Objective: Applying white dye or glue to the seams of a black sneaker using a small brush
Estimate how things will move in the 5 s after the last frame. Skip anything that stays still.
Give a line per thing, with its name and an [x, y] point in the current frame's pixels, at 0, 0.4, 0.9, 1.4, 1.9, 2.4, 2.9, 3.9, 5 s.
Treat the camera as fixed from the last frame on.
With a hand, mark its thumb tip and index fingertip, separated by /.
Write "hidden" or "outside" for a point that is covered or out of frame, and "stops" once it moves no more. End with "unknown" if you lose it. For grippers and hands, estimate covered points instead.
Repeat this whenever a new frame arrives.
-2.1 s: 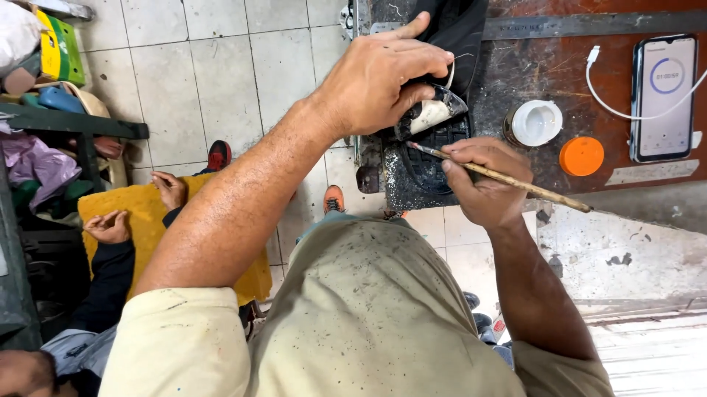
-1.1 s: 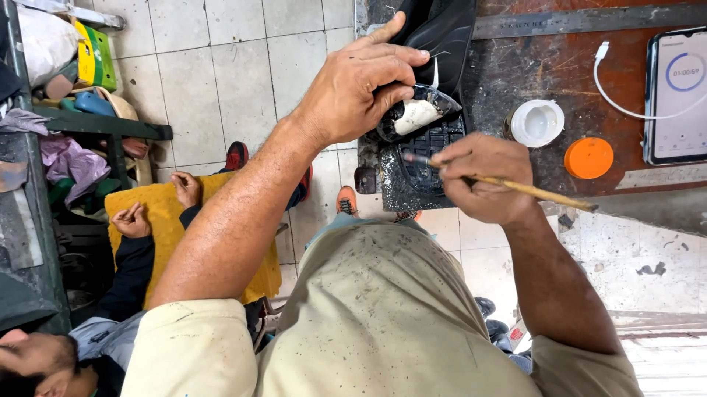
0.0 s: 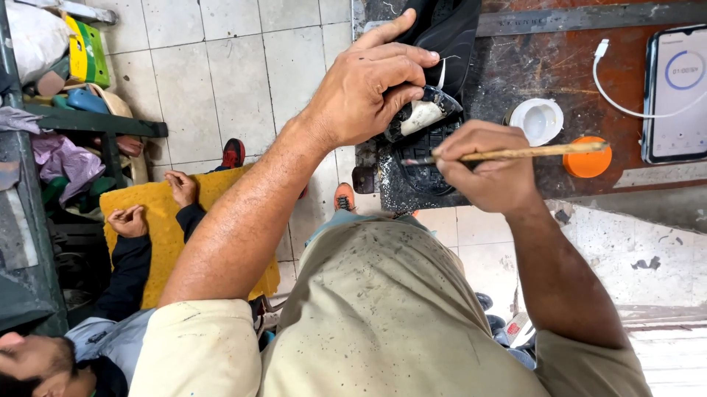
small wooden-handled brush: [504, 154] outside [699, 130] [555, 185] [482, 163] [480, 171] [488, 170] [489, 181] [451, 203]
left hand: [426, 84]/[420, 85] [430, 90]/[416, 19] [428, 91]/[442, 31] [426, 86]/[437, 33] stops
right hand: [441, 161]/[444, 165] [585, 132]/[602, 140] [596, 125]/[607, 123] [513, 169]/[513, 164] [406, 173]/[417, 174] [418, 169]/[417, 176] [413, 159]/[420, 164] [420, 188]/[419, 194] [412, 165]/[406, 174]

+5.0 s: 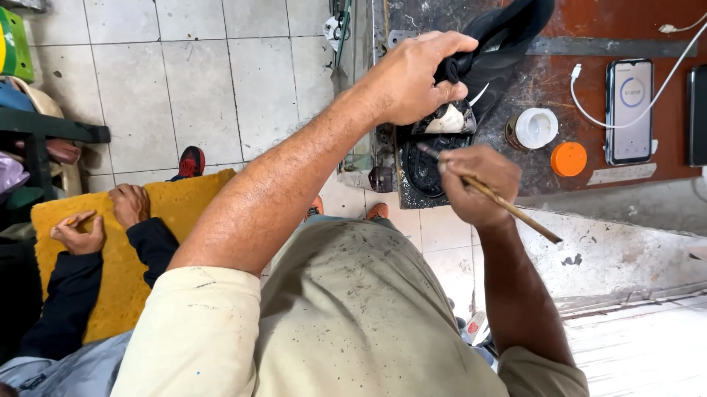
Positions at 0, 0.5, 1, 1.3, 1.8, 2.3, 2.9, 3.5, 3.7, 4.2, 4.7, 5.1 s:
small wooden-handled brush: [488, 193] [498, 207] [636, 166] [617, 137] [644, 144] [517, 184] [524, 189] [518, 210] [520, 191] [508, 179] [516, 180] [632, 138]
right hand: [448, 160]/[446, 167] [445, 169]/[447, 194] [573, 136]/[577, 140] [565, 128]/[556, 128] [589, 139]/[596, 140] [466, 172]/[464, 173] [474, 177]/[468, 183] [474, 183]/[471, 191] [480, 173]/[474, 188] [464, 173]/[463, 178] [467, 184]/[467, 188] [579, 129]/[578, 128]

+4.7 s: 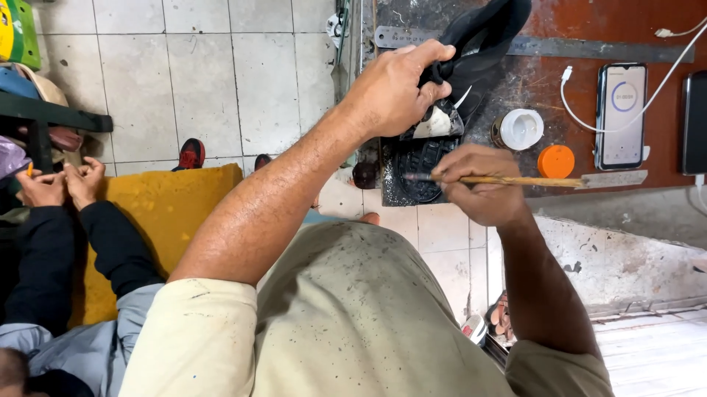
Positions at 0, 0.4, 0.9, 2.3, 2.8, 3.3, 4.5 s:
black sneaker: [454, 99] [454, 96] [454, 95] [451, 97] [453, 97] [460, 99] [420, 133]
small wooden-handled brush: [494, 180] [612, 142] [615, 144] [509, 205] [482, 199] [512, 207] [540, 204]
left hand: [436, 84]/[450, 53] [441, 84]/[449, 46] [442, 84]/[448, 48] [434, 84]/[447, 50] [442, 87]/[448, 52] [444, 90]/[448, 48] [419, 165]/[451, 88]
right hand: [446, 182]/[444, 186] [561, 131]/[559, 130] [563, 139]/[580, 141] [471, 173]/[463, 181] [445, 178]/[440, 188] [484, 177]/[483, 180] [503, 198]/[506, 175]

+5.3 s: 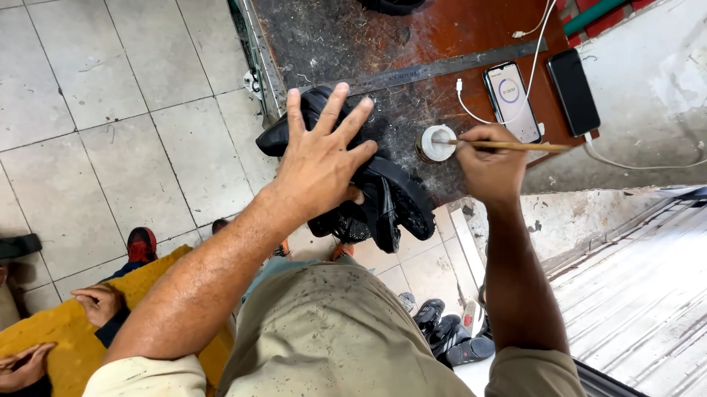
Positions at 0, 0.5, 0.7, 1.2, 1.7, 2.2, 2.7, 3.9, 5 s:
black sneaker: [353, 171] [349, 178] [344, 175] [338, 173] [332, 172] [327, 169] [327, 169] [335, 157] [322, 155]
small wooden-handled brush: [504, 144] [517, 158] [570, 190] [478, 240] [467, 243] [467, 242] [464, 240] [459, 232] [429, 198]
left hand: [355, 201]/[370, 145] [354, 201]/[359, 160] [355, 199]/[358, 156] [354, 201]/[359, 158] [373, 223]/[365, 158] [388, 251]/[372, 246] [368, 213]/[369, 232] [364, 208]/[371, 198] [378, 199]/[378, 194]
right hand: [458, 145]/[460, 142] [502, 142]/[493, 148] [559, 171]/[539, 176] [415, 209]/[426, 211] [411, 207]/[423, 213] [404, 208]/[419, 214] [408, 201]/[421, 209] [409, 205]/[424, 213] [387, 169]/[387, 180]

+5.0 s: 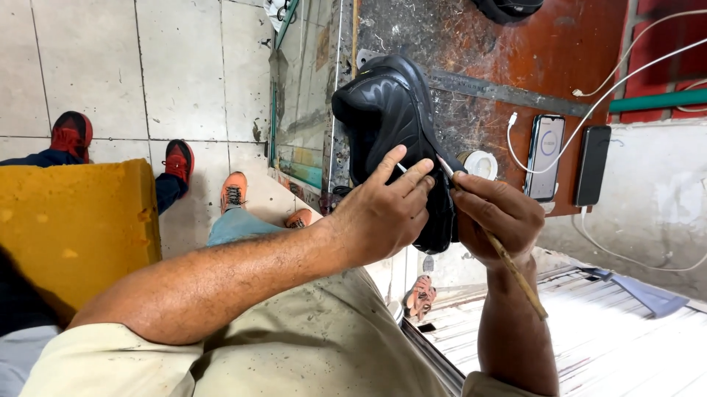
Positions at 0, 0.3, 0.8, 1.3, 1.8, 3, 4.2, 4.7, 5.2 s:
black sneaker: [403, 149] [405, 147] [409, 146] [410, 147] [412, 148] [417, 153] [438, 163] [431, 161] [425, 160]
small wooden-handled brush: [493, 238] [505, 258] [493, 238] [523, 273] [504, 247] [563, 211] [566, 201] [599, 244] [560, 222]
right hand: [457, 189]/[452, 201] [463, 203]/[463, 209] [455, 189]/[453, 199] [470, 210]/[476, 221] [463, 197]/[465, 205] [492, 184]/[511, 190] [519, 179]/[528, 183] [597, 223]/[593, 221] [485, 197]/[500, 201]

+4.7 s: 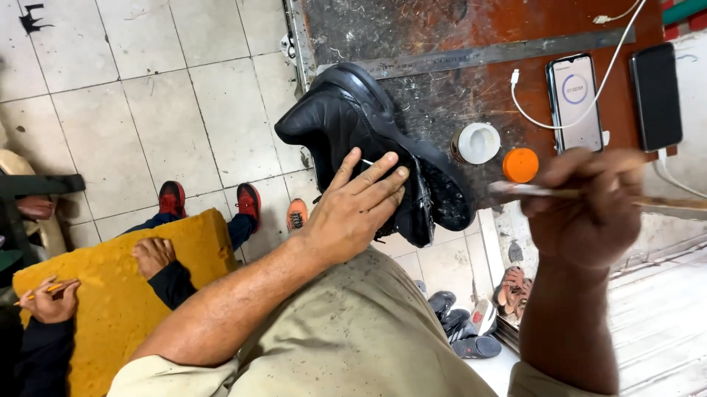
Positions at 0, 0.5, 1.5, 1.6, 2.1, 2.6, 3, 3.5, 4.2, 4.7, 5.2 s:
small wooden-handled brush: [608, 197] [543, 183] [555, 216] [527, 225] [485, 208] [506, 215] [509, 213] [519, 206] [450, 123] [594, 120] [539, 153]
left hand: [390, 202]/[402, 193] [388, 203]/[401, 194] [392, 203]/[403, 194] [393, 202]/[404, 192] [408, 197]/[410, 185] stops
right hand: [602, 173]/[592, 172] [455, 175]/[469, 175] [457, 198]/[469, 200] [450, 188]/[457, 190] [424, 165]/[426, 168] [435, 168]/[436, 170] [445, 169]/[454, 176] [447, 171]/[461, 178] [448, 130]/[458, 149] [526, 132]/[513, 137] [495, 148]/[495, 145]

